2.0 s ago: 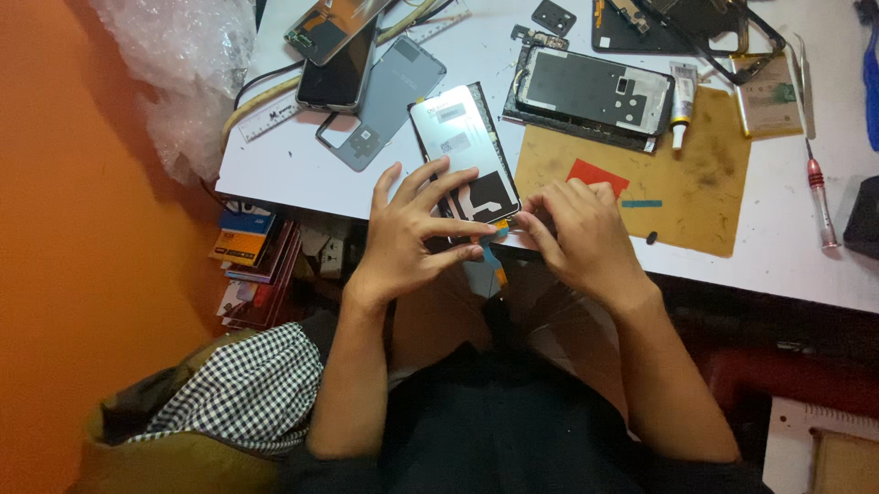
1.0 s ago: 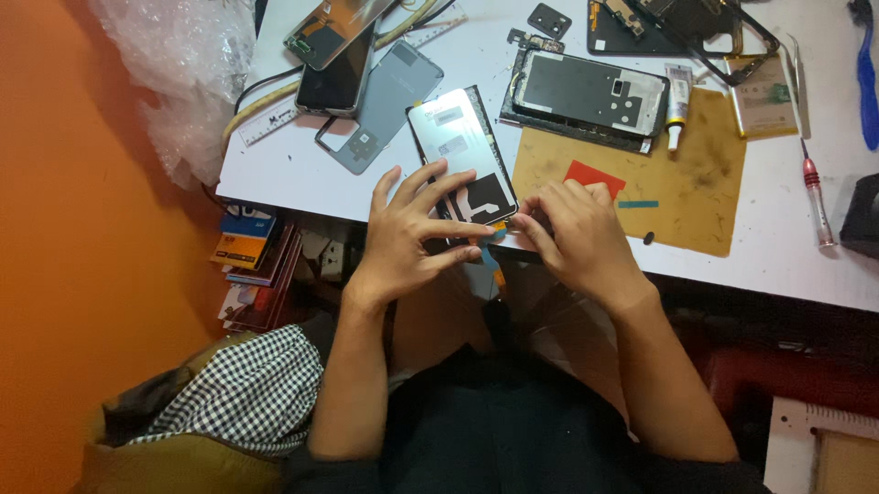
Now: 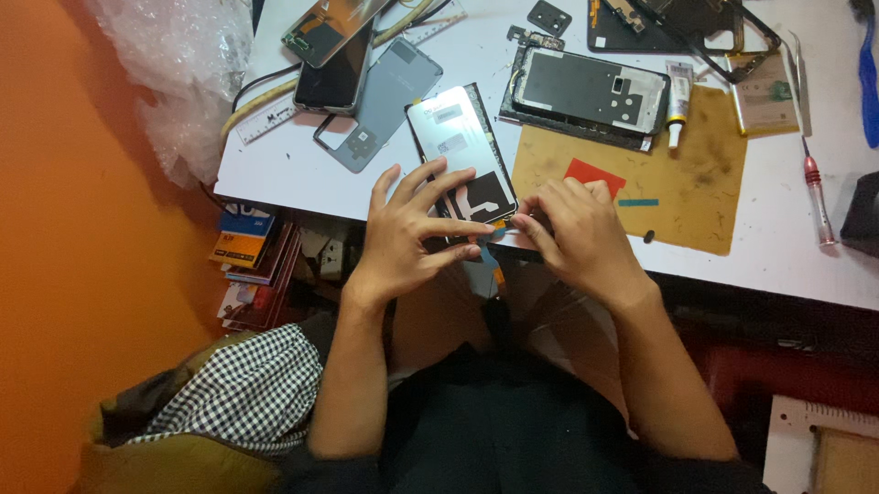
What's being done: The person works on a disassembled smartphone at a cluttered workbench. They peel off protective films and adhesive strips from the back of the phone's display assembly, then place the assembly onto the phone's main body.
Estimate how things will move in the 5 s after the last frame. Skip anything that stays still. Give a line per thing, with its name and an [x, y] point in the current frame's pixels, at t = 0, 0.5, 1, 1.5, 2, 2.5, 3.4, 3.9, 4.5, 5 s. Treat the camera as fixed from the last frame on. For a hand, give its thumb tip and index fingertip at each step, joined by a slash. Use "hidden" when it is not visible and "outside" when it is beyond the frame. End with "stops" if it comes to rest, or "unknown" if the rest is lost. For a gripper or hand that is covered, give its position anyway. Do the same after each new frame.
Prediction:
left hand: [483, 252]/[486, 231] [485, 252]/[488, 231] [484, 252]/[487, 231] [484, 252]/[488, 230] [482, 253]/[486, 232] [484, 250]/[488, 231] [483, 240]/[491, 218] [494, 219]/[491, 208] stops

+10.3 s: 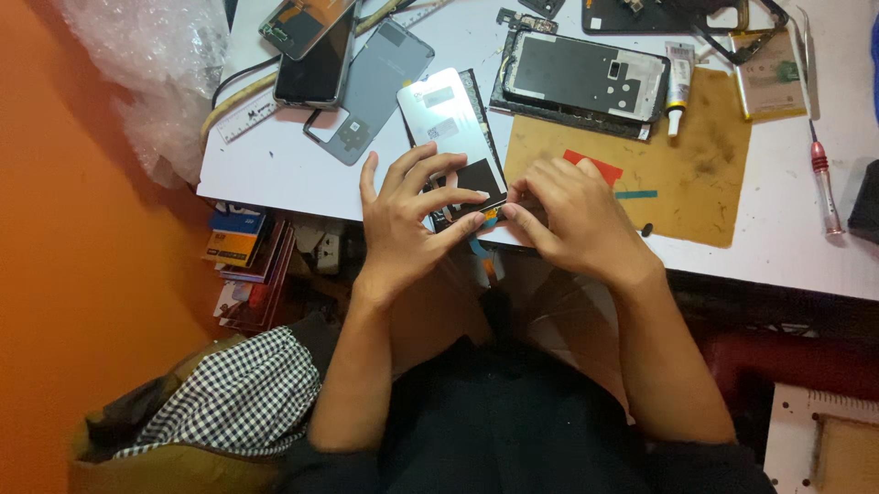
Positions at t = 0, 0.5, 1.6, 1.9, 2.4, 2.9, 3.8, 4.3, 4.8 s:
left hand: [483, 217]/[482, 203] [485, 216]/[482, 203] [490, 238]/[484, 192] [486, 236]/[483, 195] [484, 242]/[488, 217] [483, 245]/[483, 195] [470, 204]/[476, 178] [487, 226]/[479, 189] [486, 226]/[484, 200]

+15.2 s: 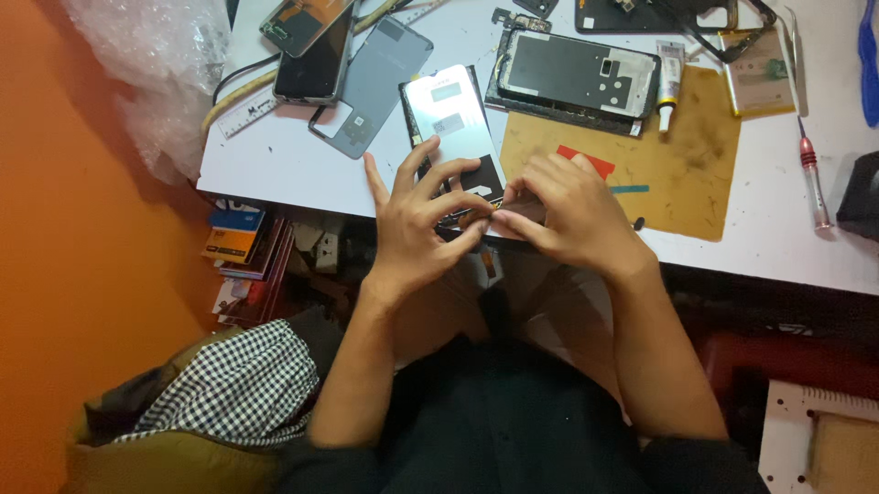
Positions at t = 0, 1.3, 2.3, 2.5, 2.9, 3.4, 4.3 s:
curved blue protective film: hidden [484, 254] [644, 145] [643, 143] [645, 145] [637, 145] [637, 145]
thin metal blade: [521, 210] [535, 266] [703, 160] [697, 163] [687, 163] stops
left hand: [488, 221]/[488, 213] [467, 204]/[488, 192] [473, 251]/[482, 169] [495, 246]/[478, 161] [475, 202]/[482, 190] [474, 186]/[465, 184] [473, 177]/[464, 173]
right hand: [498, 219]/[514, 200] [509, 270]/[520, 255] [682, 152]/[694, 163] [684, 154]/[693, 160] [698, 151]/[706, 151] [504, 253]/[499, 225] [492, 249]/[484, 214]

